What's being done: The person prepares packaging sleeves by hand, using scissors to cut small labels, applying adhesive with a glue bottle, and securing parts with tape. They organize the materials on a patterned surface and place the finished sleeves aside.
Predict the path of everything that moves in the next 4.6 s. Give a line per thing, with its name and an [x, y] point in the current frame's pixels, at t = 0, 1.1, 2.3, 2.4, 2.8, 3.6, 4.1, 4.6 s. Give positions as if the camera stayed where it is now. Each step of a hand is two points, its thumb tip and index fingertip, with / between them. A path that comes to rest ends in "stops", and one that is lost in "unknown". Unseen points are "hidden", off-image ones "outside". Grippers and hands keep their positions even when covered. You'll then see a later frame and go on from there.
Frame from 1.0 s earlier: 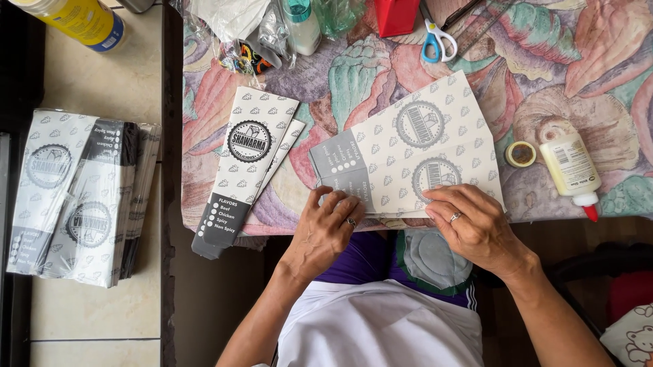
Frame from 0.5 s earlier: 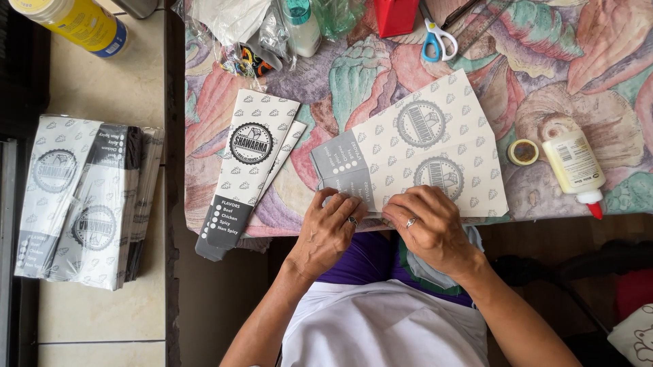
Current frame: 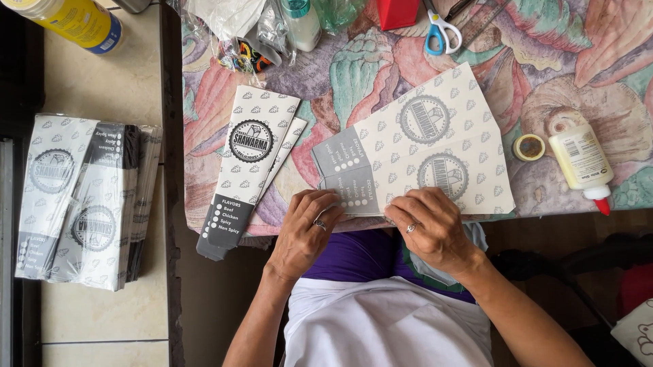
left hand: [343, 212]/[341, 213] [345, 205]/[336, 210] [340, 213]/[359, 210] [347, 219]/[362, 213] [348, 233]/[365, 209] [356, 232]/[385, 212] [351, 228]/[393, 210] [352, 223]/[418, 210]
right hand: [392, 206]/[390, 211] [387, 201]/[390, 208] [389, 203]/[392, 208] [389, 203]/[392, 208] [387, 202]/[396, 210] [415, 203]/[420, 207] [416, 200]/[424, 205] [443, 204]/[448, 207]

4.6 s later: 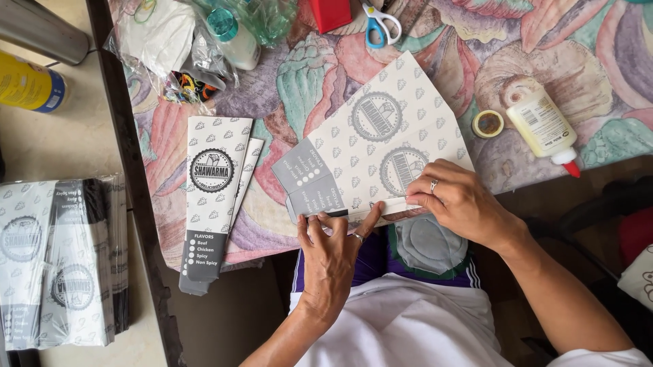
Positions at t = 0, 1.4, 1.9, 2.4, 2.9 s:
right hand: [407, 195]/[412, 197] [428, 192]/[441, 189] [439, 185]/[454, 184] [450, 180]/[454, 182] [490, 159]/[486, 154]

